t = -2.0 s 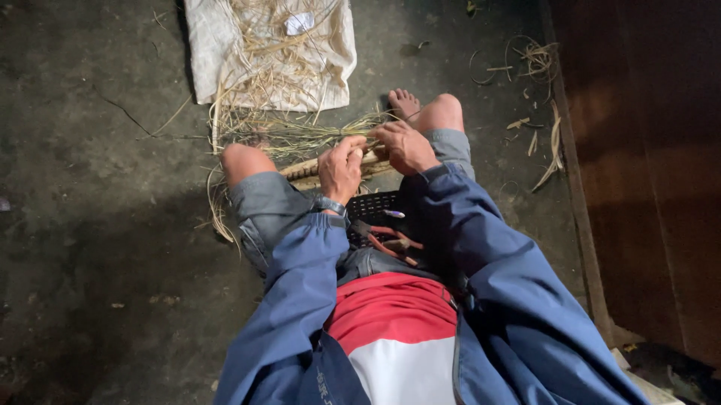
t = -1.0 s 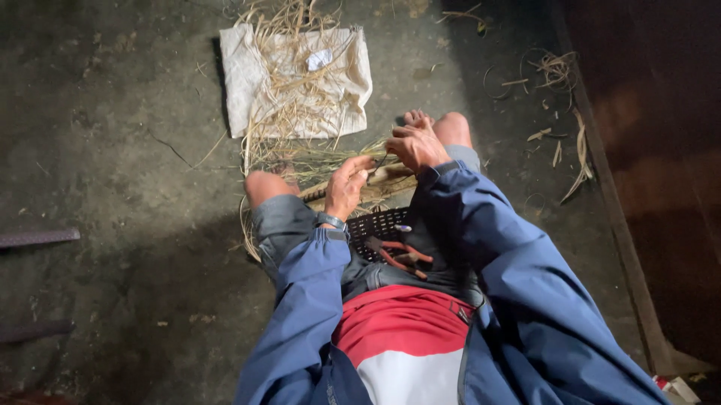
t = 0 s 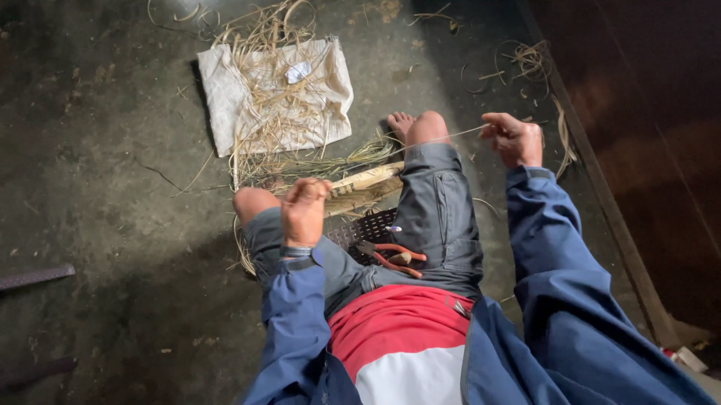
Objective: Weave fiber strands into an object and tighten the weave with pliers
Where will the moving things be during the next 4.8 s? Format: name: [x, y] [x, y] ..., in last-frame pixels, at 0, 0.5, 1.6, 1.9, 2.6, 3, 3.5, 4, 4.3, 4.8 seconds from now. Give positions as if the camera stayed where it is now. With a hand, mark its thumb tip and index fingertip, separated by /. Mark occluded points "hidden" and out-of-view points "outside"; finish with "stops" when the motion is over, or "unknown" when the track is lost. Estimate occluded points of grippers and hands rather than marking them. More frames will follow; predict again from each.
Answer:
long thin fiber strand: [411, 147] [458, 134] [312, 192] [314, 197] [358, 175] [308, 226] [356, 277] [356, 273] [330, 265] [356, 263]
left hand: [313, 188]/[317, 186] [302, 194]/[305, 189] [344, 162]/[345, 157] [352, 162]/[352, 158] [353, 182]/[352, 165] [351, 187]/[351, 183] [351, 186]/[351, 181] [346, 192]/[343, 185] [356, 206]/[351, 199] [364, 209]/[361, 203]
right hand: [492, 129]/[483, 119] [520, 121]/[513, 122] [370, 176]/[370, 179] [364, 181]/[366, 175] [364, 174]/[360, 173] [366, 176]/[360, 174] [364, 177]/[360, 176] stops

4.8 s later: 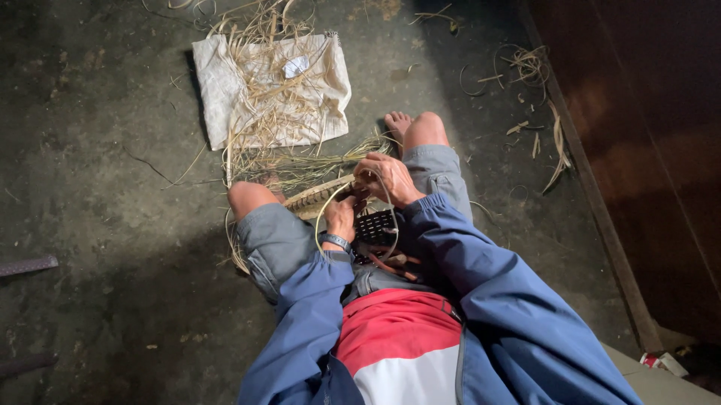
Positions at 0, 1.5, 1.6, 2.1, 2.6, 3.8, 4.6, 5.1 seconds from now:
long thin fiber strand: [349, 261] [347, 158] [351, 158] [352, 167] [368, 211] [399, 249] [383, 241] [376, 215]
left hand: [359, 207]/[356, 201] [366, 216]/[363, 210] [364, 212]/[365, 208] [358, 177]/[352, 162] [354, 177]/[350, 163] [349, 177]/[348, 164] [351, 176]/[350, 164] [356, 184]/[353, 179]
right hand: [357, 179]/[359, 176] [360, 188]/[365, 195] [365, 192]/[362, 194] [365, 193]/[364, 195] [401, 246]/[397, 260] [355, 187]/[355, 186] [398, 263]/[393, 262] [400, 254]/[399, 256]

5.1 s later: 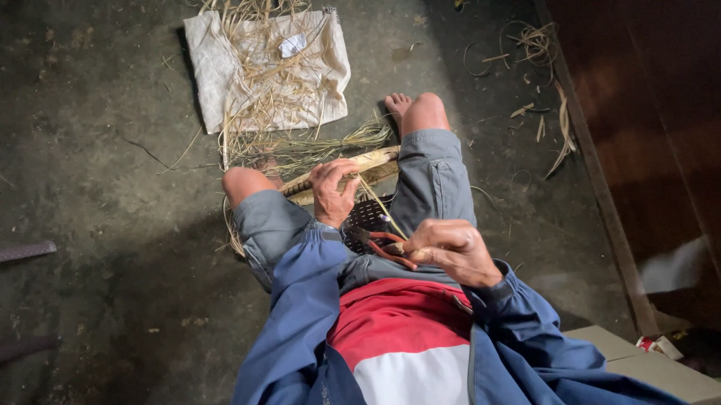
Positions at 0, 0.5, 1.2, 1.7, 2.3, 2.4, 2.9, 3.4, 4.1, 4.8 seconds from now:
long thin fiber strand: [383, 210] [430, 196] [498, 143] [405, 237] [404, 230] [404, 230] [405, 228] [381, 238] [408, 233] [393, 211]
left hand: [360, 177]/[358, 171] [362, 177]/[362, 177] [362, 182]/[360, 181] [369, 182]/[364, 183] [369, 180]/[366, 182] [369, 180]/[365, 182] [370, 180]/[365, 182] [359, 184]/[358, 167] [358, 186]/[358, 187] [353, 191]/[353, 192]
right hand: [410, 255]/[408, 257] [518, 189]/[584, 181] [648, 60]/[623, 58] [379, 139]/[363, 130] [362, 155]/[359, 158] [361, 156]/[358, 158] [362, 159]/[361, 161] [363, 166]/[362, 164] [365, 165]/[366, 165] [357, 163]/[368, 160]

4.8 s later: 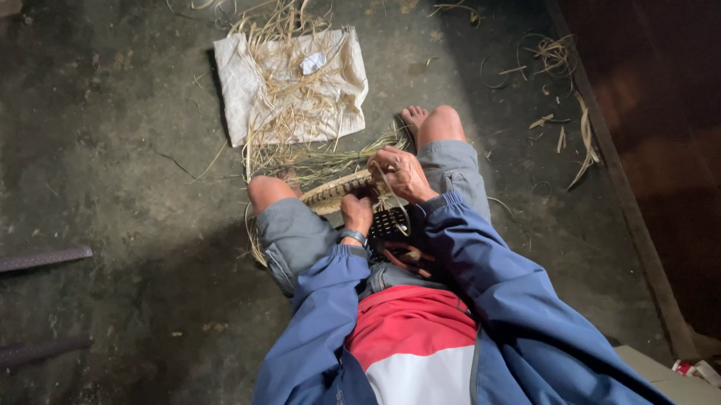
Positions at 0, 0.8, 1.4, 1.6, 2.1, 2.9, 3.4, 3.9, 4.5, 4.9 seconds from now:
long thin fiber strand: [403, 219] [382, 192] [388, 192] [385, 198] [379, 200] [365, 198] [350, 194] [353, 187] [366, 178] [374, 178]
left hand: [364, 200]/[365, 201] [370, 207]/[372, 211] [371, 212]/[370, 218] [373, 207]/[373, 212] [374, 215]/[373, 218] [360, 209]/[359, 206] [312, 193]/[315, 185] [301, 180]/[305, 179] [339, 173]/[344, 173] [371, 173]/[373, 172]
right hand: [366, 172]/[377, 170] [371, 171]/[371, 165] [372, 168]/[371, 162] [369, 168]/[370, 163] [370, 168]/[369, 164] [380, 199]/[377, 200] [385, 194]/[377, 196] [383, 190]/[380, 188] [389, 184]/[385, 171] [379, 182]/[378, 174]

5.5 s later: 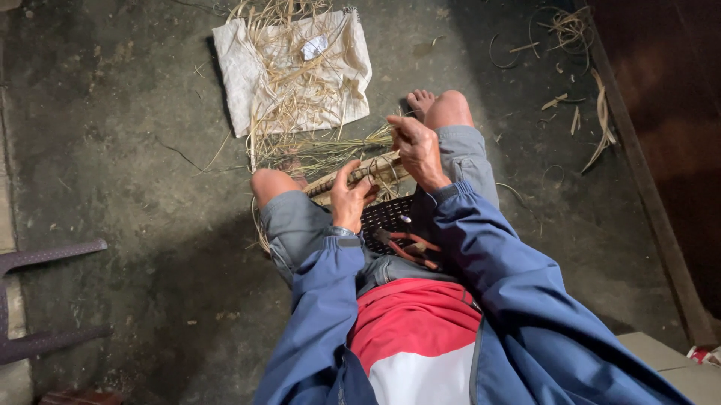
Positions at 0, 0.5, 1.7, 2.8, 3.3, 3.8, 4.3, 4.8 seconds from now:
long thin fiber strand: [381, 163] [378, 160] [376, 169] [427, 102] [427, 98] [431, 106] [434, 96] [432, 92]
left hand: [365, 177]/[353, 159] [371, 176]/[353, 164] [362, 164]/[353, 158] [364, 164]/[354, 158] [362, 163]/[359, 158] [364, 166]/[361, 159] [369, 165]/[367, 156] [375, 173]/[370, 157]
right hand: [393, 129]/[389, 118] [385, 138]/[383, 138] [377, 178]/[381, 187] [372, 174]/[376, 179] [370, 174]/[371, 177] [375, 177]/[375, 177] [383, 180]/[379, 172] [378, 180]/[382, 178]

